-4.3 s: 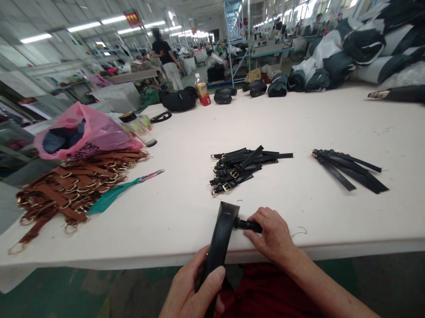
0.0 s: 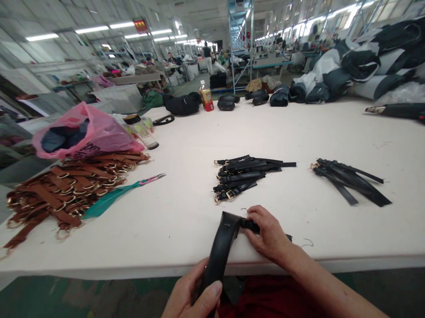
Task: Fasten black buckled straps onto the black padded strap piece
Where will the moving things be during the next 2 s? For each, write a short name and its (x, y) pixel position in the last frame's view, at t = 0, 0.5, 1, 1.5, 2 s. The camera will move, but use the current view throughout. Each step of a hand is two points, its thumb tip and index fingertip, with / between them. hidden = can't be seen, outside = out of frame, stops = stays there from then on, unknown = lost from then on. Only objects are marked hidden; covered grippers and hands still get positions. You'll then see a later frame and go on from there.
black padded strap piece: hidden (223, 251) (220, 254) (217, 257) (213, 258)
black buckled strap: (256, 228) (260, 233) (258, 237) stops
right hand: (250, 229)/(246, 225) (256, 235)/(251, 228) (248, 237)/(245, 231) (255, 240)/(251, 233) (248, 235)/(245, 232)

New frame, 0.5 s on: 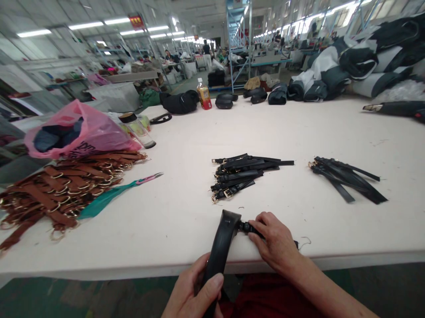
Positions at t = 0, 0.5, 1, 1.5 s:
black padded strap piece: (220, 250) (217, 253) (213, 256) (210, 258)

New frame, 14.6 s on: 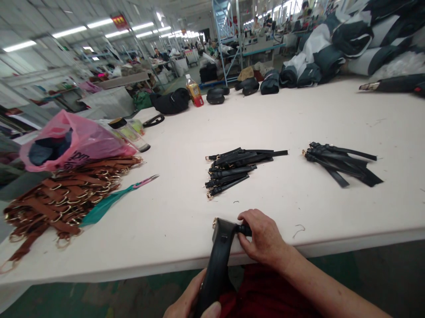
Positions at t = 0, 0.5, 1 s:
black padded strap piece: hidden (215, 250) (196, 257)

